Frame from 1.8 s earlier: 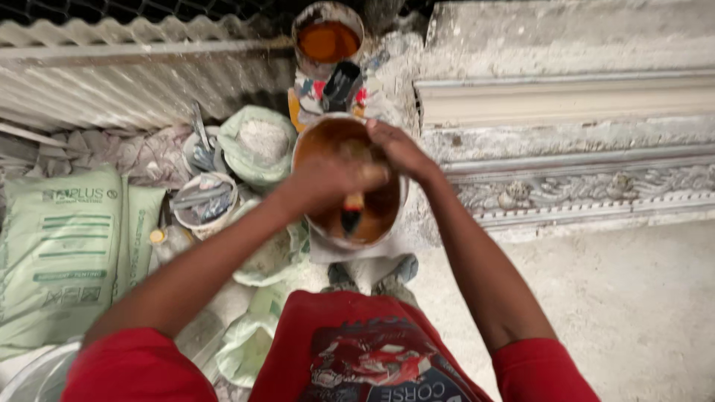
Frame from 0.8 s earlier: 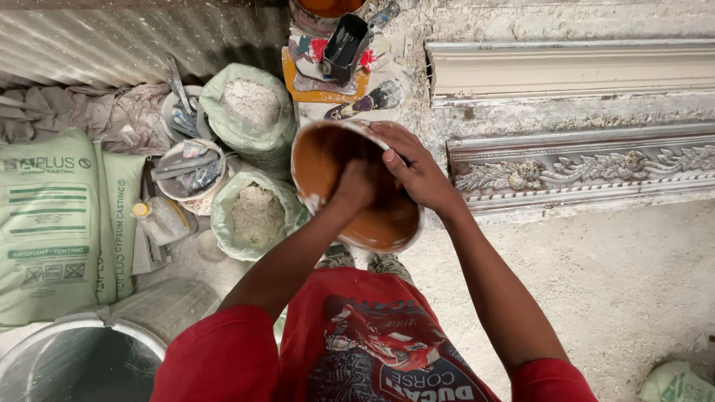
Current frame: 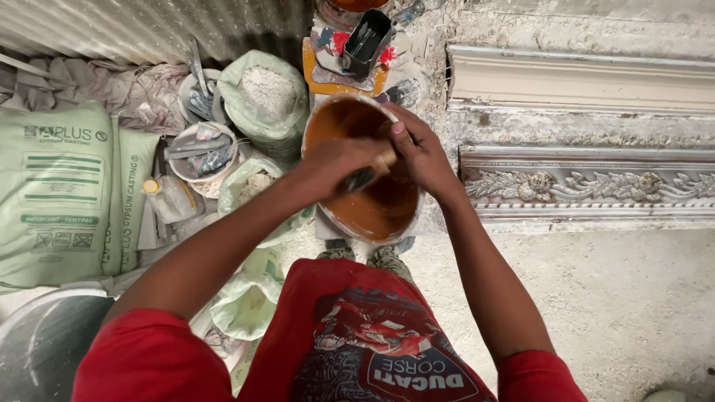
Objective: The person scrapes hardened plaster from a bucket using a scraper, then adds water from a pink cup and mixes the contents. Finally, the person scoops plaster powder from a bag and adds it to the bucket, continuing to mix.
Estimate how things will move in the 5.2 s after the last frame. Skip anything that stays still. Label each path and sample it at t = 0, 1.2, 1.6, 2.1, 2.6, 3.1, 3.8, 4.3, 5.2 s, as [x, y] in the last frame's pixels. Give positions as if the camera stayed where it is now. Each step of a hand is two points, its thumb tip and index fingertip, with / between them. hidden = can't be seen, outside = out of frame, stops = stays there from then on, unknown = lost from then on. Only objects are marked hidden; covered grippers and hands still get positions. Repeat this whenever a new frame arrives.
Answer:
orange bucket with plaster-coated rim: [363, 170] [428, 232] [488, 292] [631, 352] outside outside outside outside outside
wooden paintbrush with black-tipped handle: [373, 166] outside outside hidden hidden hidden hidden hidden hidden
left hand: [371, 173]/[383, 150] outside [494, 136]/[492, 142] [686, 309]/[655, 294] outside outside outside outside outside
right hand: [397, 123]/[386, 108] [466, 264]/[467, 249] [515, 346]/[518, 328] [603, 392]/[599, 383] outside/[713, 372] outside outside outside outside

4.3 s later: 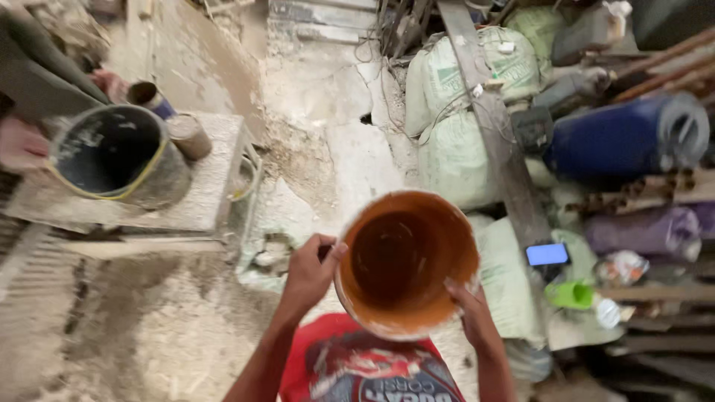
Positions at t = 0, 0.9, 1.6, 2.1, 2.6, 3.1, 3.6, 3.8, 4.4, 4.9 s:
orange bucket with plaster-coated rim: [407, 266] outside outside outside outside outside outside [264, 39] [262, 55] outside
left hand: [344, 244]/[340, 243] outside outside outside outside outside outside/[291, 10] [284, 42]/[289, 51] [272, 76]/[288, 83] [114, 7]/[98, 2]
right hand: [452, 284]/[451, 265] [410, 3]/[405, 3] outside outside outside outside outside/[231, 3] [245, 24]/[245, 38] [241, 18]/[240, 32] outside

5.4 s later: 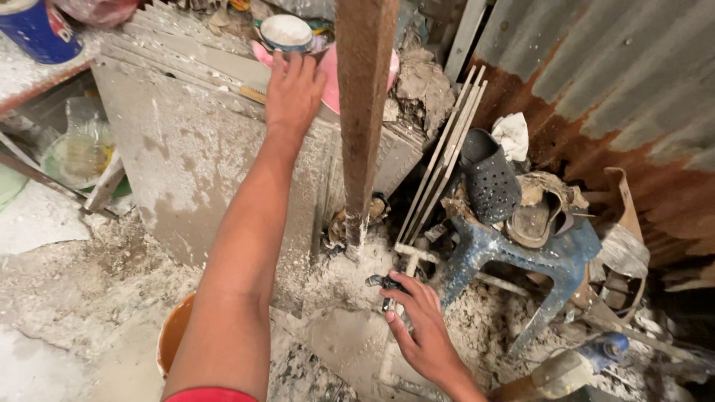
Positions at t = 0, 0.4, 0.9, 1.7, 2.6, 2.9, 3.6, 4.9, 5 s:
pink plastic cup with handle: [335, 78] [302, 72] [362, 299] [374, 286] [370, 290] stops
left hand: [316, 82]/[316, 72] [287, 126]/[281, 116] [344, 325]/[334, 328] [356, 310]/[350, 314] [347, 304]/[352, 319] [348, 301]/[352, 326] [349, 304]/[354, 324] [348, 305]/[347, 330] [350, 308]/[348, 329]
right hand: [388, 314]/[385, 293] [390, 314]/[387, 300] [375, 278]/[379, 268] [380, 273]/[380, 261] [403, 271]/[386, 260] [403, 273]/[387, 262] stops

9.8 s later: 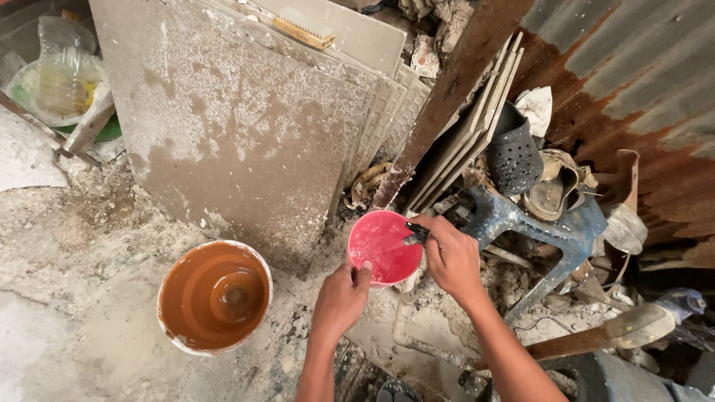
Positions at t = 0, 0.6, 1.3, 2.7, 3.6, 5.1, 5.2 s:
pink plastic cup with handle: [385, 248] [388, 250] [386, 250] [384, 248] [297, 273] [164, 343] [162, 342]
black tap handle: [417, 228] [417, 228] [419, 229] [429, 237] hidden hidden hidden
left hand: [366, 267]/[365, 285] [368, 269]/[369, 289] [364, 268]/[360, 283] [361, 274]/[361, 285] [279, 304]/[277, 319] [189, 367]/[180, 383] [188, 366]/[178, 381]
right hand: [435, 234]/[417, 221] [436, 235]/[417, 221] [438, 234]/[419, 221] [445, 249]/[425, 253] [388, 296]/[384, 312] [266, 325]/[265, 322] [272, 326]/[265, 325]

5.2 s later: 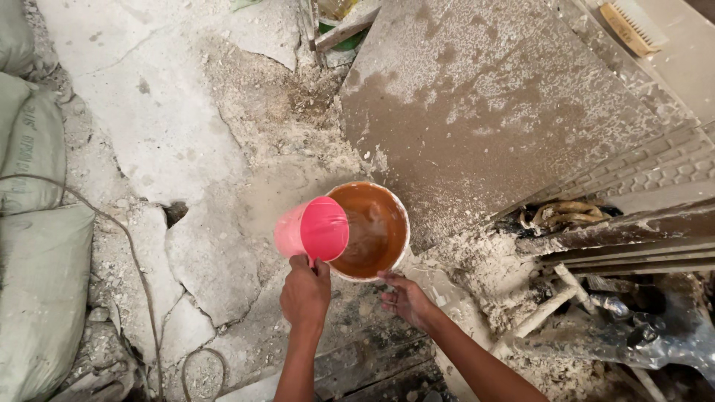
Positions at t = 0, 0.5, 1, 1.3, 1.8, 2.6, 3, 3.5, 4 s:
pink plastic cup with handle: [313, 230] [316, 223] [329, 219] [344, 218] [484, 246] [546, 296] [539, 295] [525, 284] [514, 274]
black tap handle: hidden hidden [613, 311] [613, 311] [613, 311] [626, 314] stops
left hand: [319, 260]/[306, 265] [325, 258]/[312, 258] [338, 255]/[326, 253] [342, 255]/[338, 246] [457, 277]/[451, 283] [521, 322]/[503, 320] [514, 319]/[495, 318] [501, 309]/[486, 312] [488, 294]/[477, 301]
right hand: [385, 276]/[375, 270] [391, 280]/[380, 272] [430, 281]/[422, 268] [536, 343]/[522, 313] [612, 352]/[616, 332] [608, 297]/[616, 287] stops

